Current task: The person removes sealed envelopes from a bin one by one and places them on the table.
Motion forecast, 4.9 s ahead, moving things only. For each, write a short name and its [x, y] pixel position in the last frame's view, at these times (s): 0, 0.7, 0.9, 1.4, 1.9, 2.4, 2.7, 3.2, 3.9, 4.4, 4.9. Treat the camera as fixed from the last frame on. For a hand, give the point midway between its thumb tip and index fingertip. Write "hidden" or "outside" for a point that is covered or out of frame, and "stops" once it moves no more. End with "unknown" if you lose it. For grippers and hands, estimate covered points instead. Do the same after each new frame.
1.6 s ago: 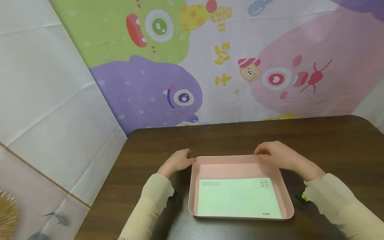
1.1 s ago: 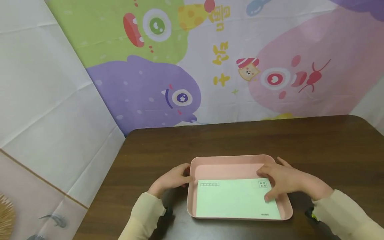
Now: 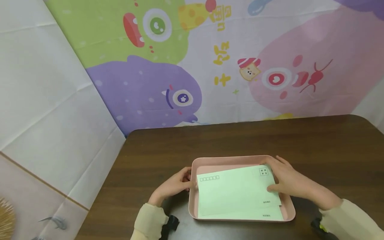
light green envelope: [237, 189] [237, 184] [238, 176] [242, 166] [238, 140] [235, 130] [234, 129] [232, 130] [230, 132] stops
right hand: [257, 173] [257, 166] [258, 163] [261, 155] [258, 136] [252, 130] [251, 129] [250, 131] stops

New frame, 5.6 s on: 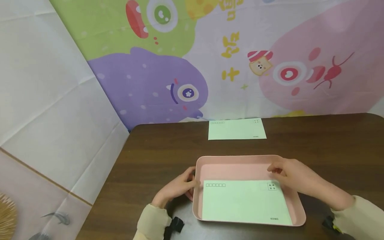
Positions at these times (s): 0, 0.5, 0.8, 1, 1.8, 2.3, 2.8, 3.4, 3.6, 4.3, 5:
light green envelope: [245, 201] [245, 202] [245, 201] [246, 200] [246, 197] [247, 195] [245, 187] [242, 178] [241, 175] [238, 151] [239, 134]
right hand: [262, 170] [264, 191] [266, 192] [267, 191] [270, 186] [271, 185] [268, 176] [272, 170] [270, 166] [266, 139] [263, 126]

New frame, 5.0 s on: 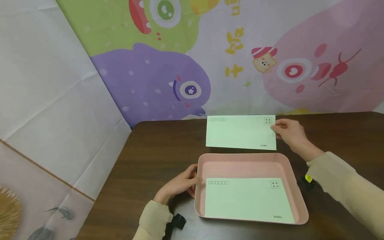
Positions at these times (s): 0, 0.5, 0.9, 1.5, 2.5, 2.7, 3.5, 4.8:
light green envelope: [241, 132] [244, 135] [241, 142] [242, 146] stops
right hand: [266, 124] [266, 126] [263, 133] [264, 139] [263, 142] [263, 142] [265, 139] [267, 190]

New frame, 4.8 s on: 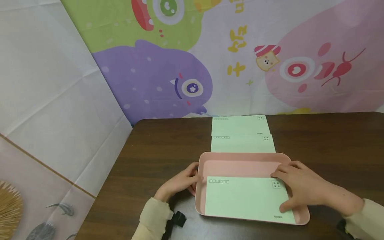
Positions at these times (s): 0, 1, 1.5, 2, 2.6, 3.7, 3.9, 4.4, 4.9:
light green envelope: [248, 199] [249, 197] [248, 195] [249, 187] [248, 183] [246, 181] [246, 179] [251, 170] [269, 141]
right hand: [268, 189] [269, 188] [270, 186] [272, 180] [274, 175] [271, 184] [271, 181] [280, 166] [296, 146]

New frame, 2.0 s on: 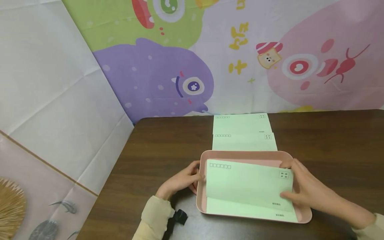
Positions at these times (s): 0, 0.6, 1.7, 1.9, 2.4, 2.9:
light green envelope: [250, 185] [250, 182] [248, 180] [248, 178] [253, 168] [270, 139]
right hand: [274, 179] [276, 174] [272, 183] [273, 180] [282, 165] [298, 145]

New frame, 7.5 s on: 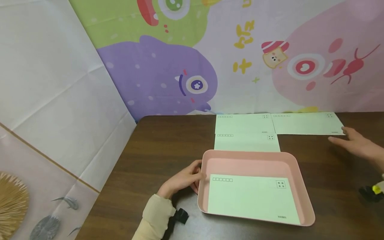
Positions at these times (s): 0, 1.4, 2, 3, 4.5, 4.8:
light green envelope: [252, 198] [252, 198] [252, 196] [253, 194] [248, 188] [250, 187]
right hand: [326, 130] [277, 188] [277, 187] [280, 184] [281, 178] [283, 175]

